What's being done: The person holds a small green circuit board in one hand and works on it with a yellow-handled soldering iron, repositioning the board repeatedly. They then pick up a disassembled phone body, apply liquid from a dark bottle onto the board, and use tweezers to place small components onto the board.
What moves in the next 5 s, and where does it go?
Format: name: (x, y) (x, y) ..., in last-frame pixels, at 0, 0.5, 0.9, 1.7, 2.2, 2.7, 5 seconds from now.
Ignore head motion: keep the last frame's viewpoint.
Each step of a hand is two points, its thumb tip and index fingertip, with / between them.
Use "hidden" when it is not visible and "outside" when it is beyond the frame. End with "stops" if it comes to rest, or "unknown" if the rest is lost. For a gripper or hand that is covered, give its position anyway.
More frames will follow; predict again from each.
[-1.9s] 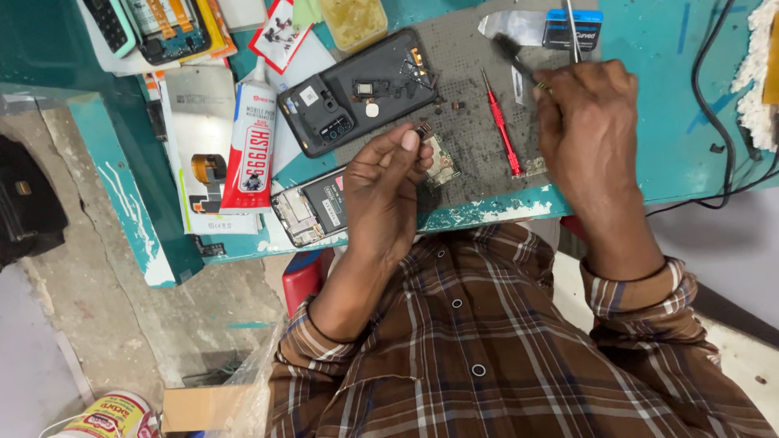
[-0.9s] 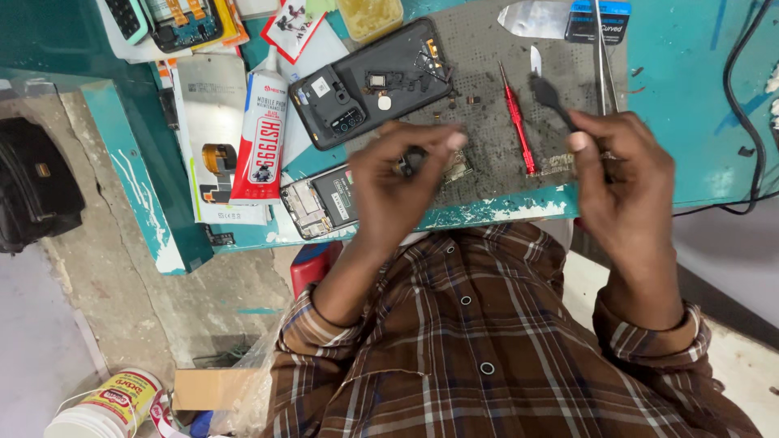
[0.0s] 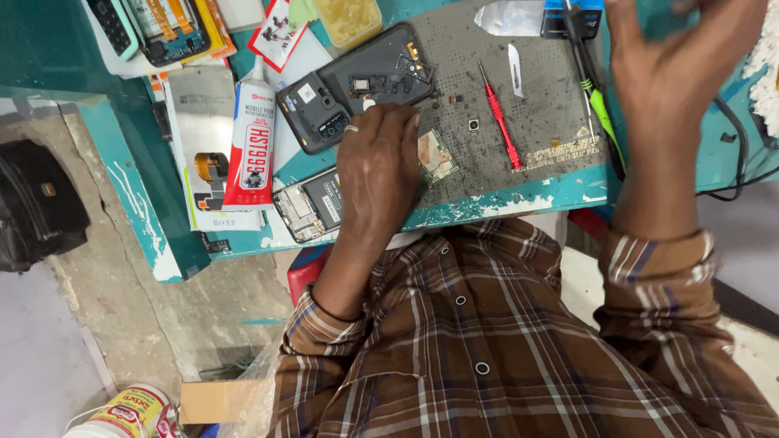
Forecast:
clear bottle with white nozzle: hidden hidden hidden (477, 88) (487, 39) outside hidden
tiny camera module with flex connector: (420, 107) (423, 107) (383, 77) (396, 71) (408, 90) (422, 129) (472, 140)
left hand: (416, 122)/(415, 115) (403, 114)/(382, 101) (371, 80)/(328, 64) (389, 82)/(347, 66) (400, 97)/(362, 76) (412, 130)/(382, 112) (441, 111)/(435, 91)

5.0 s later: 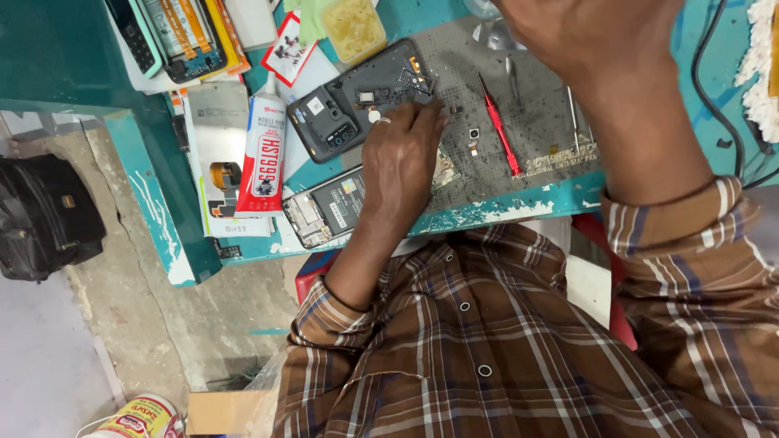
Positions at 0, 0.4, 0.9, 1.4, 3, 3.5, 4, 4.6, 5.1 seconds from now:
black and green toothbrush: hidden hidden (501, 78) (454, 133) outside (446, 168) (549, 115) (681, 62) (626, 80)
clear bottle with white nozzle: hidden hidden (492, 52) (474, 124) outside outside hidden hidden hidden
tiny brown flex component: hidden (439, 106) (384, 94) (400, 104) (402, 118) (418, 125) hidden hidden hidden
left hand: (443, 121)/(437, 102) (441, 124)/(434, 116) (378, 110)/(385, 101) (386, 121)/(389, 114) (390, 131)/(399, 119) (410, 142)/(413, 140) (439, 138)/(437, 130) (454, 121)/(463, 99) (478, 135)/(478, 122)

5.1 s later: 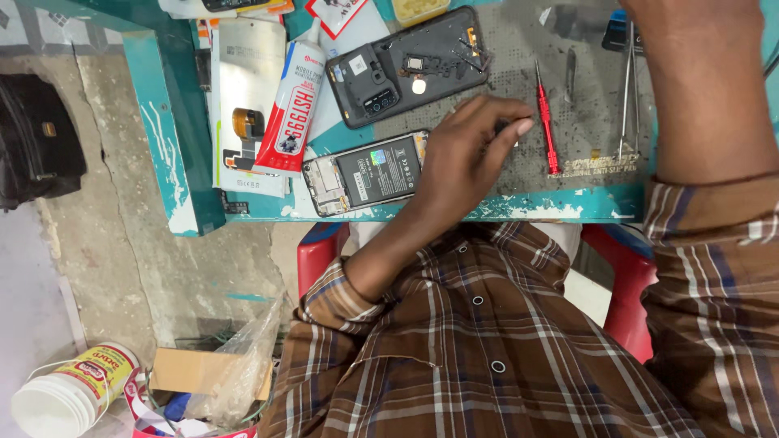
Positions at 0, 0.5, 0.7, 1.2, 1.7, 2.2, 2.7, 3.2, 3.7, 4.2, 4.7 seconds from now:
black and green toothbrush: (721, 89) (669, 97) (552, 148) (554, 164) (559, 186) (544, 175) (612, 134) (739, 58) (517, 178) (610, 159) (594, 161)
clear bottle with white nozzle: hidden (665, 37) (556, 117) (549, 148) (553, 177) (545, 162) (551, 95) outside hidden hidden hidden
tiny camera module with flex connector: hidden (464, 98) (456, 83) (466, 94) (487, 132) (484, 121) (472, 120) (468, 147) (510, 169) (519, 126) (501, 123)
left hand: (519, 127)/(521, 113) (452, 101)/(458, 84) (447, 93)/(452, 65) (457, 102)/(463, 79) (472, 148)/(481, 135) (477, 139)/(477, 118) (465, 133)/(466, 113) (459, 157)/(460, 138) (505, 183)/(503, 176) (489, 144)/(511, 124) (416, 95)/(410, 84)

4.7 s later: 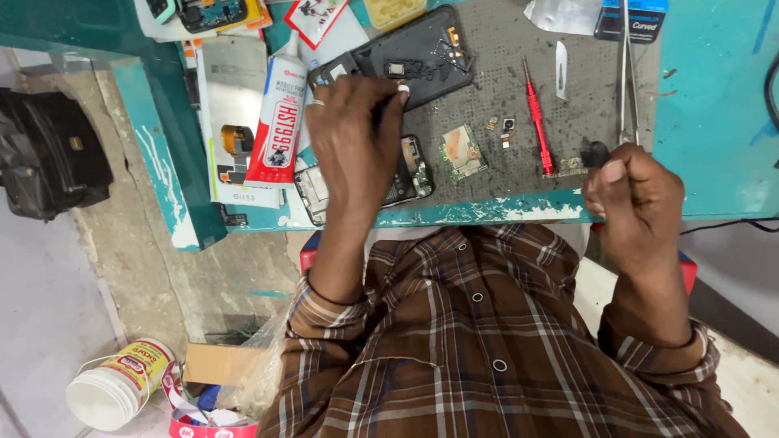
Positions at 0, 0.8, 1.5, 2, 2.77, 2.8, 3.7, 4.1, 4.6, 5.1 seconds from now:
black and green toothbrush: (595, 156) (572, 150) (502, 170) (528, 161) (541, 157) (541, 158) (602, 116) (583, 83) (575, 84) (575, 84)
round fingerprint sensor: (403, 90) (403, 90) (403, 90) (403, 90) (403, 86) (403, 86) (420, 114) (389, 101) stops
left hand: (403, 99)/(396, 89) (401, 102)/(394, 96) (463, 175)/(463, 157) (384, 110)/(378, 101) (405, 91)/(391, 87) (405, 90)/(392, 87) (416, 128)/(416, 119) (379, 87)/(373, 75) (466, 180)/(452, 124) (467, 164)/(451, 137)
right hand: (607, 165)/(604, 189) (578, 161)/(573, 180) (498, 169)/(519, 193) (524, 159)/(547, 189) (549, 163)/(559, 189) (549, 163)/(559, 189) (581, 100)/(582, 125) (587, 97)/(588, 65) (529, 123)/(523, 114) (508, 142)/(519, 138)

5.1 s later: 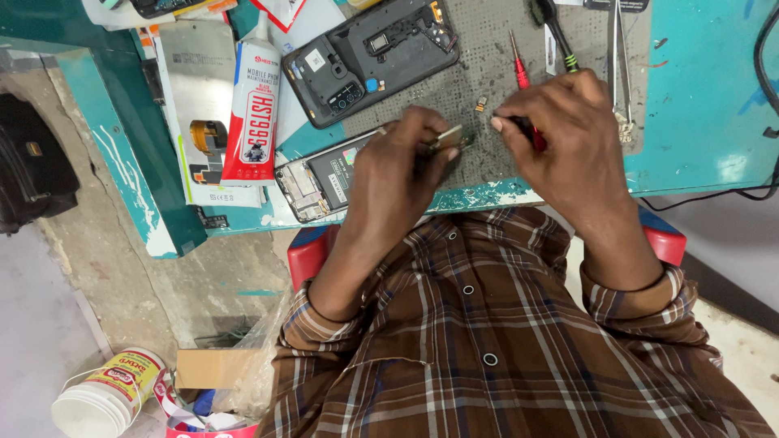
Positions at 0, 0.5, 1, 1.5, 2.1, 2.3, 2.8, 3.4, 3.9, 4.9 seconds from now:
green circuit board: (446, 137) (434, 129) (437, 129) (410, 132) (449, 148) (455, 144) (459, 130) (414, 142) (436, 147) (450, 170)
square black camera module: (497, 114) (513, 101) (530, 99) (530, 100) (511, 150) (505, 152) (509, 127) (527, 131) (523, 137) (516, 162)
left hand: (457, 149)/(439, 122) (433, 144)/(402, 106) (442, 146)/(419, 118) (429, 137)/(404, 116) (449, 171)/(433, 173) (449, 168)/(445, 152) (445, 155)/(396, 83) (436, 145)/(417, 148) (455, 149)/(447, 140) (477, 176)/(474, 149)
right hand: (497, 123)/(509, 119) (514, 107)/(525, 103) (524, 108)/(536, 89) (526, 112)/(538, 91) (512, 160)/(515, 138) (505, 163)/(506, 140) (512, 138)/(518, 112) (527, 141)/(540, 120) (529, 143)/(539, 121) (525, 169)/(536, 153)

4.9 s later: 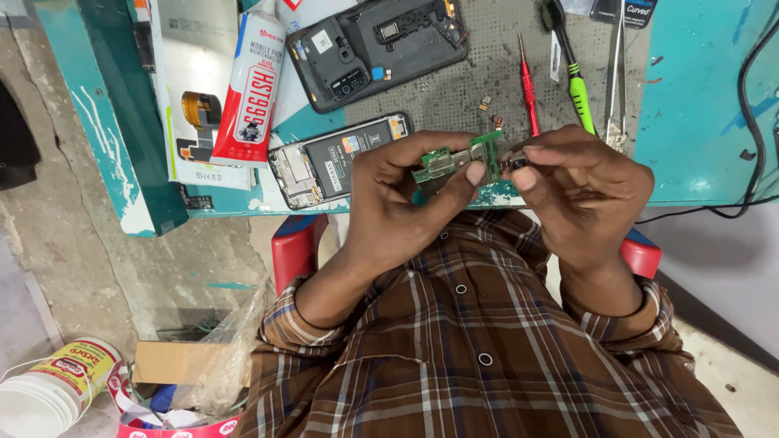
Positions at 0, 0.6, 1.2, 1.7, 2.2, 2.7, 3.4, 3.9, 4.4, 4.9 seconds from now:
green circuit board: (456, 162) (459, 162) (460, 161) (467, 165) (478, 176) (471, 195) (392, 141) (397, 146) (409, 139) (411, 142)
square black camera module: (516, 162) (508, 167) (518, 162) (504, 163) hidden hidden (430, 144) (436, 150) (449, 146) (450, 145)
tiny camera module with flex connector: (484, 103) (484, 103) (484, 103) (484, 103) (484, 103) (484, 103) (484, 103) (484, 105) (499, 112) (495, 91)
left hand: (477, 173)/(476, 146) (484, 178)/(477, 146) (479, 177)/(479, 143) (482, 180)/(482, 150) (484, 190)/(492, 162) (472, 206)/(483, 179) (402, 147)/(398, 124) (408, 152)/(405, 130) (410, 145)/(415, 124) (398, 144)/(415, 120)
right hand: (522, 171)/(534, 156) (510, 175)/(530, 151) (527, 171)/(540, 156) (501, 179)/(514, 157) (502, 175)/(521, 157) (495, 178)/(508, 165) (523, 107)/(523, 100) (493, 115)/(487, 97) (507, 111)/(515, 110) (527, 99)/(523, 88)

